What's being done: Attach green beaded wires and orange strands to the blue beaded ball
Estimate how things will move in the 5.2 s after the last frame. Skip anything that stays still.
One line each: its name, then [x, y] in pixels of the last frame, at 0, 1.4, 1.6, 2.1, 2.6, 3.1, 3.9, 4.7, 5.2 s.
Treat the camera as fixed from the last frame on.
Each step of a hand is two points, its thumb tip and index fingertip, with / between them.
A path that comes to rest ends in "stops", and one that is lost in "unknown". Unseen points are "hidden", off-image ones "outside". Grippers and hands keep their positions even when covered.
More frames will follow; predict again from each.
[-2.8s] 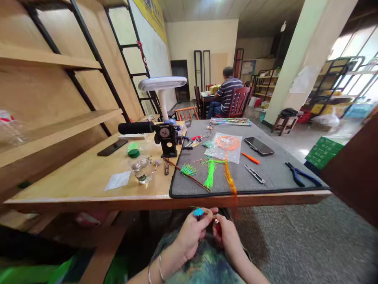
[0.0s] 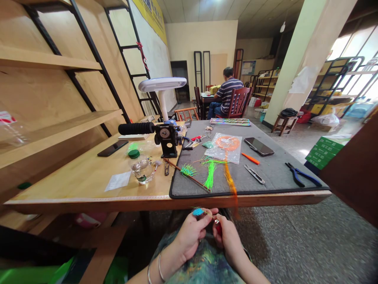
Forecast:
right hand: [216, 214]/[213, 235] [218, 211]/[213, 238] [219, 211]/[214, 238] [214, 224]/[214, 218] [214, 224]/[212, 219] [215, 223]/[212, 224] stops

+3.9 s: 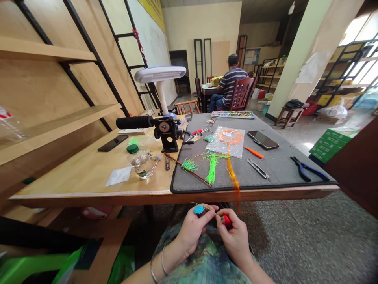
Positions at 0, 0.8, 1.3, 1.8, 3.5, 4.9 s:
red lighter: [226, 220] [226, 218] [226, 219] [223, 221] [278, 157] [232, 221]
right hand: [217, 218]/[216, 219] [217, 217]/[217, 219] [217, 217]/[216, 217] [226, 208]/[215, 225] [275, 158]/[275, 161] [219, 215]/[217, 217]

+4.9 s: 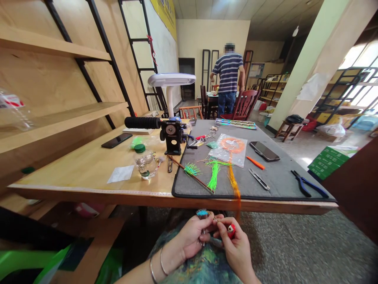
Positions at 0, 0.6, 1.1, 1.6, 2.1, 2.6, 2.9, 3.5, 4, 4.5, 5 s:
blue beaded ball: [202, 213] [202, 213] [202, 213] [202, 214] [202, 215] [202, 215] [201, 215] [195, 213] [194, 212] [199, 213] [200, 214]
red lighter: [231, 230] [231, 230] [231, 230] [231, 231] [232, 233] [232, 232] [232, 232] [228, 197] [233, 206] [221, 229] [219, 227]
single thin green wire: hidden hidden hidden hidden hidden hidden hidden hidden [217, 197] [206, 212] [205, 209]
left hand: [215, 215]/[217, 218] [215, 215]/[217, 218] [216, 215]/[216, 219] [216, 216]/[215, 219] [216, 217]/[216, 220] [216, 216]/[215, 219] [216, 216]/[215, 219] [210, 212]/[209, 214] [209, 212]/[208, 213] [214, 214]/[212, 217] [215, 215]/[211, 216]
right hand: [218, 223]/[216, 225] [218, 224]/[216, 225] [218, 224]/[215, 225] [218, 224]/[216, 226] [218, 225]/[216, 225] [219, 225]/[216, 226] [219, 225]/[217, 227] [226, 194]/[223, 194] [224, 202]/[223, 200] [223, 213]/[214, 236] [219, 215]/[217, 235]

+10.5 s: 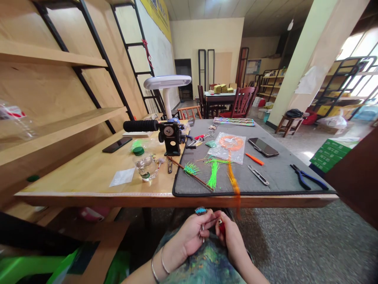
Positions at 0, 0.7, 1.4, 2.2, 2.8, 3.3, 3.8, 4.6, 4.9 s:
blue beaded ball: [201, 210] [198, 211] [200, 214] [200, 214] [199, 213] [198, 214] [200, 213] [197, 212] [202, 220]
red lighter: [221, 226] [227, 226] [227, 228] [227, 228] [257, 203] [265, 167] [266, 173] stops
single thin green wire: [209, 220] [205, 210] [206, 213] [206, 213] [202, 209] [198, 208] [200, 208] [197, 207] [206, 216]
left hand: [213, 212]/[212, 214] [214, 212]/[213, 214] [216, 215]/[214, 218] [216, 215]/[214, 217] [214, 212]/[213, 215] [214, 213]/[213, 215] [215, 213]/[214, 216] [212, 211]/[212, 215] [220, 222]/[220, 226]
right hand: [221, 210]/[218, 235] [215, 223]/[218, 228] [216, 223]/[215, 220] [217, 222]/[216, 222] [255, 203]/[253, 196] [266, 168]/[266, 167] [243, 185]/[237, 181] [229, 206]/[228, 206] [230, 202]/[228, 206]

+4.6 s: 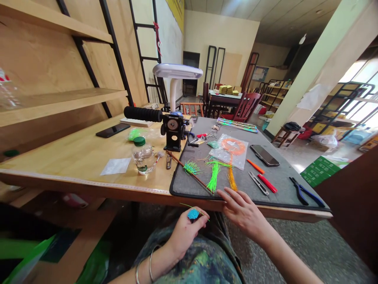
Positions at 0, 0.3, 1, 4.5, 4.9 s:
blue beaded ball: [193, 215] [199, 223] [190, 220] [178, 197] [191, 216]
single thin green wire: [194, 209] [202, 220] [195, 216] [187, 193] [195, 212]
left hand: [210, 215]/[208, 219] [217, 228]/[216, 231] [210, 219]/[210, 223] [193, 196]/[193, 198] [211, 221]/[208, 221]

